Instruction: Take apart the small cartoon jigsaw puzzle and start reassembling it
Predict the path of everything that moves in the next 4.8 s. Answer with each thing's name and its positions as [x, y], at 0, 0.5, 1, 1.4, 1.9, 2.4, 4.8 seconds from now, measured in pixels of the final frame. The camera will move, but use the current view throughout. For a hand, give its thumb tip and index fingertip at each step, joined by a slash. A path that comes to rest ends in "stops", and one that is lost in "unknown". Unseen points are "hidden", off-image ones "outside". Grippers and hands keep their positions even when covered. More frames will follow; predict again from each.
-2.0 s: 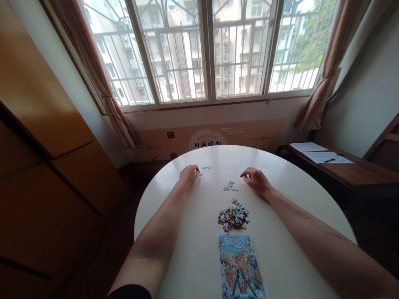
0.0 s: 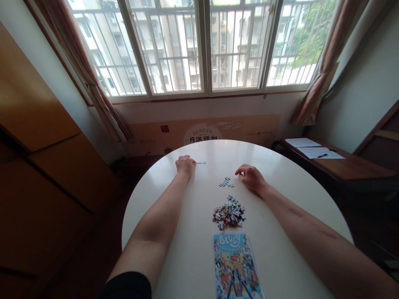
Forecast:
left hand: [194, 163]/[195, 164] [194, 163]/[195, 163] [194, 163]/[195, 164] [194, 163]/[195, 164] [187, 161]/[188, 161] [186, 164]/[185, 164] [179, 163]/[182, 159]

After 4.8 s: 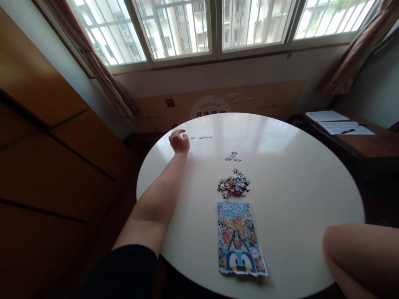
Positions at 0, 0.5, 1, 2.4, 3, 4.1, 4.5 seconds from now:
blue and white puzzle piece: hidden hidden [234, 170] [234, 170] [232, 165] stops
left hand: [182, 136]/[185, 132] [191, 131]/[194, 127] [218, 155]/[222, 157] [220, 173]/[210, 168] stops

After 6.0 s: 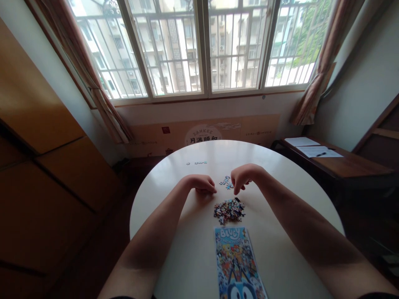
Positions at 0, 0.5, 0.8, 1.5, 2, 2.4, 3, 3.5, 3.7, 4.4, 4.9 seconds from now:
pale multicolored puzzle piece: [235, 193] [234, 185] stops
dark blue edge puzzle piece: [238, 199] [238, 199] [238, 199] [236, 199] [236, 193] [236, 193] [237, 197] [230, 191] [225, 188] [195, 176] [195, 175]
left hand: [218, 197]/[208, 192] [218, 197]/[208, 192] [218, 196]/[208, 192] [218, 193]/[210, 193] [215, 195]/[208, 195] [217, 195]/[209, 196] [215, 195]/[209, 197] [219, 192]/[217, 193] [223, 189]/[222, 189] [192, 176]/[192, 174] [184, 169]/[183, 163]
right hand: [235, 199]/[240, 191] [238, 186]/[240, 185] [235, 191]/[239, 190] [237, 198]/[239, 198] [238, 191]/[239, 192] [243, 196]/[239, 196] [242, 200]/[239, 198] [234, 193]/[232, 192] [229, 189]/[228, 189] [239, 173]/[236, 173] [249, 165]/[247, 164]

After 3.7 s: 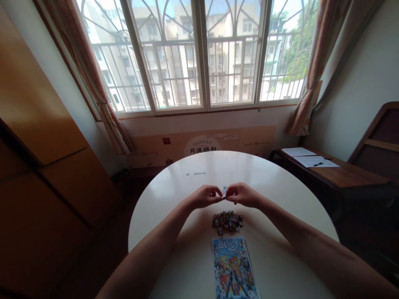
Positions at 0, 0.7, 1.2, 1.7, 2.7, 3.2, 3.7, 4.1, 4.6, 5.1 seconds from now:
dark blue edge puzzle piece: [224, 199] [195, 186] [195, 185] [195, 185] [194, 185] [190, 176] stops
left hand: [222, 199]/[221, 199] [192, 186]/[192, 184] [185, 179]/[183, 174] [187, 177]/[187, 174] [188, 183]/[195, 185] [189, 178]/[191, 176] [189, 177]/[189, 174] [190, 176]/[190, 175] [189, 176]/[189, 172] [193, 176]/[192, 175]
right hand: [228, 199]/[226, 199] [237, 183]/[234, 183] [247, 175]/[245, 174] [245, 180]/[245, 169] [243, 180]/[244, 173] [246, 182]/[243, 174] [245, 182]/[243, 175] [245, 182]/[242, 177] stops

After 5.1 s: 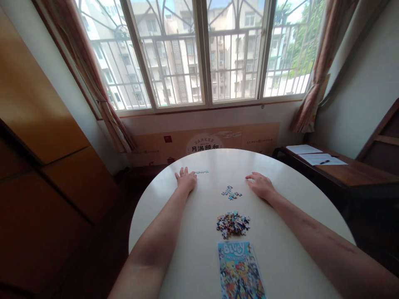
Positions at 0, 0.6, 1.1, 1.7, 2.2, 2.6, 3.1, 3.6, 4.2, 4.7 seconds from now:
left hand: [195, 175]/[194, 174] [194, 175]/[194, 173] [195, 175]/[194, 173] [186, 177]/[186, 173] [186, 178]/[188, 174] [185, 178]/[187, 175] [187, 178]/[189, 174] [190, 178]/[187, 174] stops

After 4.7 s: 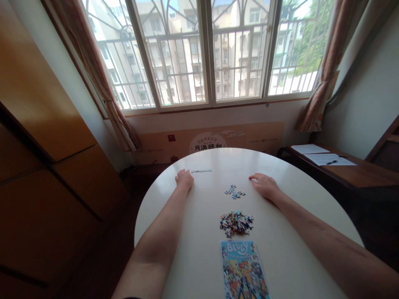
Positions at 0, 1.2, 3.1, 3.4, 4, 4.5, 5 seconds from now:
pale blue puzzle piece: hidden hidden [252, 215] [253, 205] [249, 203] stops
right hand: [253, 181]/[249, 180] [256, 218]/[255, 211] [254, 218]/[249, 217] [257, 206]/[255, 204] [259, 207]/[261, 204] [258, 201]/[257, 199] [258, 220]/[265, 217]

